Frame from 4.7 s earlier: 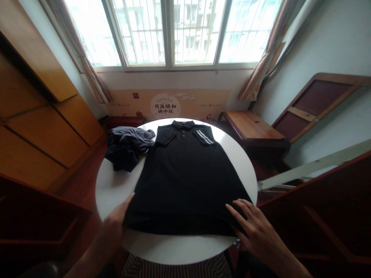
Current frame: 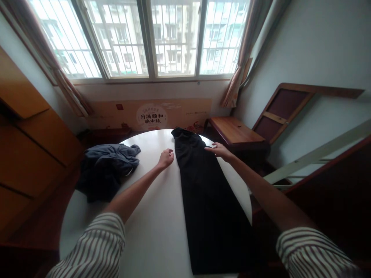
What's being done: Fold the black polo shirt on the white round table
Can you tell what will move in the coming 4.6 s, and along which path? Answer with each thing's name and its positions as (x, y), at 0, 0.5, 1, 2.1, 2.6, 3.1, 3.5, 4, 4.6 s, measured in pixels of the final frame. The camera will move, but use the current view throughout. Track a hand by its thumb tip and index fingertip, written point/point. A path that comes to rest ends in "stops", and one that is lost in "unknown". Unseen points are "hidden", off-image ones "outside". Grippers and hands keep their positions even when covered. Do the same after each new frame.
black polo shirt: (208, 193) (209, 194) (206, 188) (196, 186) (189, 197) (189, 194) (189, 188) stops
left hand: (173, 153)/(174, 152) (176, 142)/(175, 139) (179, 137)/(175, 132) (178, 246)/(183, 240) outside (167, 143)/(170, 142) (172, 146)/(173, 142) (170, 144)/(169, 138) (177, 233)/(181, 204)
right hand: (204, 149)/(210, 146) (203, 147)/(203, 148) (218, 178)/(221, 182) (222, 209)/(218, 213) (222, 225)/(237, 240) (169, 150)/(169, 148) (163, 207)/(156, 184) (168, 207)/(161, 205) (174, 148)/(174, 143)

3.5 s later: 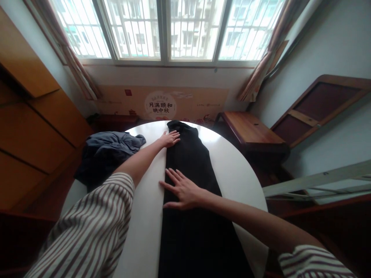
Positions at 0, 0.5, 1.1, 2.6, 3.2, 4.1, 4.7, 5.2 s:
black polo shirt: (194, 189) (192, 188) (192, 190) (191, 205) (190, 208) (188, 161) stops
left hand: (179, 140)/(181, 136) (177, 138)/(177, 131) (178, 242)/(185, 210) (144, 271)/(162, 272) outside (166, 130)/(167, 137) (182, 150)/(187, 144) (181, 149)/(184, 143)
right hand: (165, 210)/(159, 182) (170, 214)/(163, 209) (182, 143)/(182, 138) (249, 275)/(231, 269) outside (207, 127)/(205, 134) (184, 165)/(185, 153) (204, 159)/(207, 166)

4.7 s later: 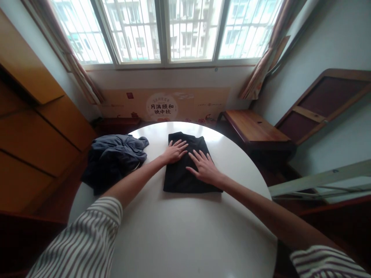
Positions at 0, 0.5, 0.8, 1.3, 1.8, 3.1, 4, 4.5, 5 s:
black polo shirt: (190, 164) (191, 165) (191, 164) (192, 165) (192, 167) (188, 193) (188, 190) stops
left hand: (185, 151)/(189, 145) (184, 150)/(187, 144) (183, 149)/(187, 144) (179, 189)/(179, 183) (171, 195)/(175, 193) (164, 137)/(164, 139) (213, 236)/(207, 209) (214, 215)/(209, 196) (208, 211)/(219, 202)
right hand: (188, 166)/(188, 154) (207, 160)/(211, 167) (213, 161)/(216, 167) (215, 185)/(219, 186) (222, 179)/(227, 188) (209, 129)/(209, 134) (203, 158)/(202, 155) (200, 158)/(199, 153) (193, 158)/(198, 158)

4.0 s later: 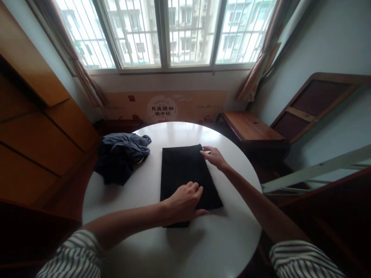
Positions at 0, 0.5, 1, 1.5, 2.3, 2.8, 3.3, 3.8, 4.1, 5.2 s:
black polo shirt: (187, 179) (187, 178) (187, 178) (187, 179) (187, 180) (188, 182) (187, 183) (187, 181) (187, 180) (190, 197)
left hand: (208, 213)/(203, 194) (209, 198)/(205, 183) (204, 194)/(214, 187) (206, 205)/(209, 192) (204, 210)/(209, 208) (172, 190)/(165, 201) (171, 195)/(165, 206) (175, 151)/(168, 147) (168, 142)/(166, 143) (177, 193)/(177, 176)
right hand: (201, 152)/(200, 149) (198, 152)/(197, 148) (192, 152)/(196, 152) (195, 153)/(199, 152) (199, 156)/(202, 149) (170, 147)/(171, 148) (162, 148)/(165, 147) (191, 153)/(196, 148) (196, 147)/(198, 142) (197, 190)/(195, 171)

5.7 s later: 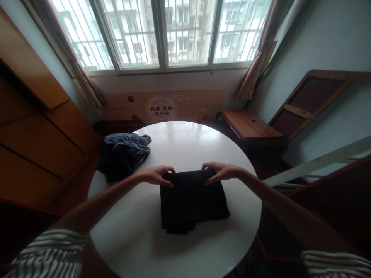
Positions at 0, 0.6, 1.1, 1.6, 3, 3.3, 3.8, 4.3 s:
black polo shirt: (192, 199) (193, 178) (191, 184) (193, 179) (193, 178) (215, 160) (227, 157) (228, 158)
left hand: (173, 186)/(176, 177) (170, 186)/(178, 185) (184, 181)/(189, 169) (164, 171)/(181, 170) (181, 172)/(179, 162) (207, 158)/(208, 153) (213, 156)/(211, 151) (132, 143)/(136, 139)
right hand: (207, 184)/(204, 174) (216, 192)/(203, 188) (196, 189)/(195, 171) (202, 193)/(206, 179) (202, 203)/(186, 199) (226, 180)/(210, 176) (229, 173)/(223, 168) (211, 161)/(213, 150)

